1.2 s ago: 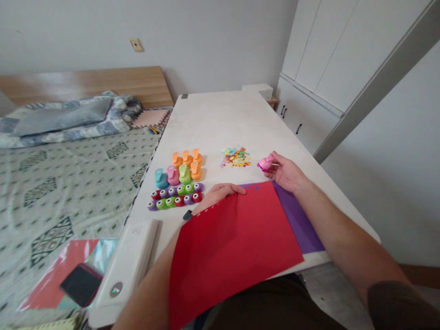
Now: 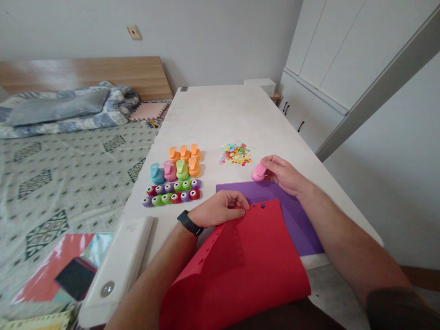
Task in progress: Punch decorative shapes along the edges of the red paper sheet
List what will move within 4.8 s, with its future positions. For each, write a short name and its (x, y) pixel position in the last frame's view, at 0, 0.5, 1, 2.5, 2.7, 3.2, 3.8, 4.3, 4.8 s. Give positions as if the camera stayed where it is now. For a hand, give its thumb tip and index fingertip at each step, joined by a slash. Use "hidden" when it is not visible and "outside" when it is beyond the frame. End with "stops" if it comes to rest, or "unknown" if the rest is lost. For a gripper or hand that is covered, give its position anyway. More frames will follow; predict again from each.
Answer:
red paper sheet: (241, 266) (242, 256) (242, 247) (243, 247) (243, 248) (243, 249) stops
pink craft punch: (259, 172) (265, 163) (272, 160) (274, 142) (275, 141) (275, 141) stops
left hand: (249, 215)/(249, 212) (246, 205)/(244, 202) (241, 197)/(239, 192) (238, 199)/(239, 194) (238, 199)/(239, 194) (238, 200)/(240, 194) (237, 200)/(240, 194) (237, 200)/(240, 195) (236, 200)/(241, 198)
right hand: (261, 161)/(262, 165) (271, 151)/(269, 159) (275, 149)/(278, 156) (276, 139)/(278, 139) (275, 138)/(279, 139) (275, 138)/(280, 138) (271, 132)/(278, 130) (189, 140)/(196, 133) (167, 158)/(175, 150)

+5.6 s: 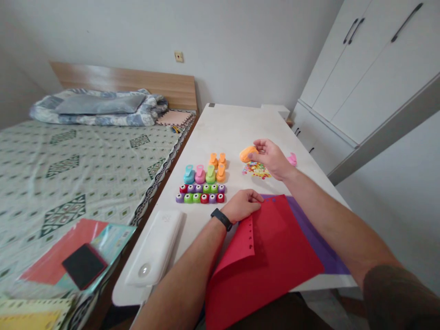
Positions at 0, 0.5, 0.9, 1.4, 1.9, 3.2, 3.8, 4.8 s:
orange craft punch: (248, 154) (284, 183) (284, 189) (285, 195) (286, 197) (285, 199) (287, 190) (293, 179)
right hand: (248, 156)/(254, 145) (287, 179)/(280, 175) (284, 184)/(277, 181) (284, 189)/(276, 186) (283, 190)/(277, 188) (278, 191)/(279, 189) (286, 182)/(286, 182) (296, 170)/(296, 174)

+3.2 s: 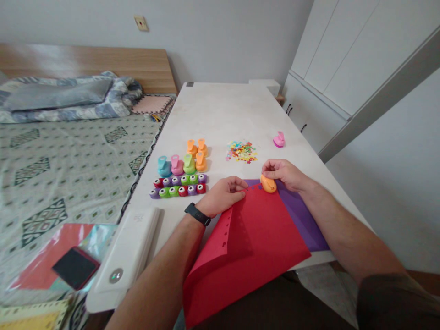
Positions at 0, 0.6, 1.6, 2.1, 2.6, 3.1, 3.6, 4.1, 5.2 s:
red paper sheet: (247, 242) (248, 241) (248, 240) (249, 242) (249, 244) (250, 244) (250, 244) (249, 243) (252, 257)
orange craft punch: (268, 184) (270, 174) (277, 161) (270, 161) (266, 152) (259, 152) (262, 152) (261, 154) (263, 169)
left hand: (248, 195)/(247, 189) (249, 195)/(247, 188) (247, 194)/(246, 187) (247, 195)/(247, 188) (247, 196)/(247, 189) (248, 196)/(247, 189) (248, 196)/(247, 189) (248, 196)/(247, 189) (256, 210)/(255, 209)
right hand: (262, 176)/(264, 173) (269, 165)/(271, 164) (281, 150)/(282, 155) (273, 156)/(278, 154) (265, 143)/(271, 146) (263, 147)/(269, 144) (264, 161)/(264, 147) (265, 164)/(256, 156) (270, 162)/(263, 167)

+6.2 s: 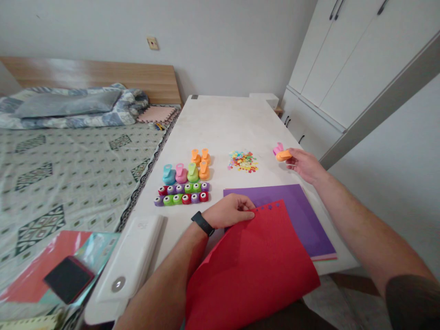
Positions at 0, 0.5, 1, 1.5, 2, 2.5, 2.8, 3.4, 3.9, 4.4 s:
orange craft punch: (283, 155) (292, 154) (289, 152) (287, 151) stops
right hand: (288, 150)/(286, 152) (290, 147)/(292, 151) (286, 151)/(289, 150) (283, 148)/(287, 149) (283, 146)/(286, 150) (277, 151)/(285, 149) stops

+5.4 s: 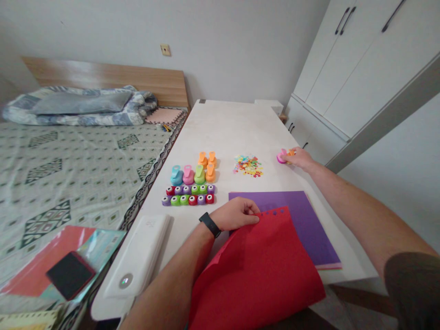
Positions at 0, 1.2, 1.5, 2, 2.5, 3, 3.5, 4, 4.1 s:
red paper sheet: (259, 271) (260, 273) (261, 274) (260, 273) (260, 272) (257, 263) (259, 247) (262, 243) (262, 243)
orange craft punch: (203, 159) (203, 159) (203, 159) (202, 161) (200, 147) (273, 172) (288, 180) stops
left hand: (260, 221)/(260, 219) (259, 222)/(260, 219) (259, 222)/(260, 220) (259, 222)/(259, 221) (258, 221)/(260, 220) (260, 212)/(257, 211) (257, 201)/(253, 201) (258, 197)/(252, 197) (258, 197)/(252, 197)
right hand: (281, 157)/(290, 153) (268, 139)/(278, 133) (221, 149)/(227, 143) (198, 158)/(206, 157) (197, 147)/(206, 144) (279, 168)/(276, 161) (293, 175)/(288, 173) stops

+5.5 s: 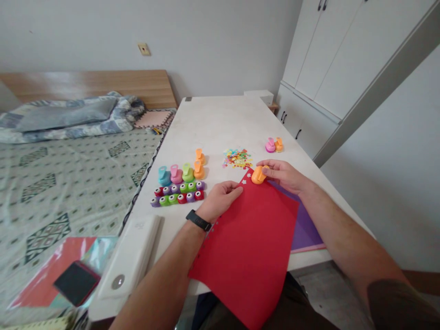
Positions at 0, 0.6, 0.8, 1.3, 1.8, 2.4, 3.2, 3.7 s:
red paper sheet: (249, 240) (261, 240) (260, 239) (263, 240) (264, 241) (263, 242) (265, 244) (268, 248)
orange craft punch: (258, 175) (248, 173) (245, 175) (247, 177) (247, 177) (251, 165) (265, 155) (261, 159)
left hand: (246, 188)/(243, 192) (247, 186)/(244, 193) (246, 187)/(245, 194) (247, 188)/(245, 195) (247, 189)/(244, 196) (247, 187)/(246, 193) (249, 192)/(247, 198) (253, 201)/(244, 209)
right hand: (262, 171)/(257, 167) (249, 170)/(244, 166) (247, 172)/(241, 167) (247, 173)/(244, 169) (245, 173)/(245, 169) (254, 159)/(252, 157) (263, 155)/(268, 148) (259, 158)/(264, 152)

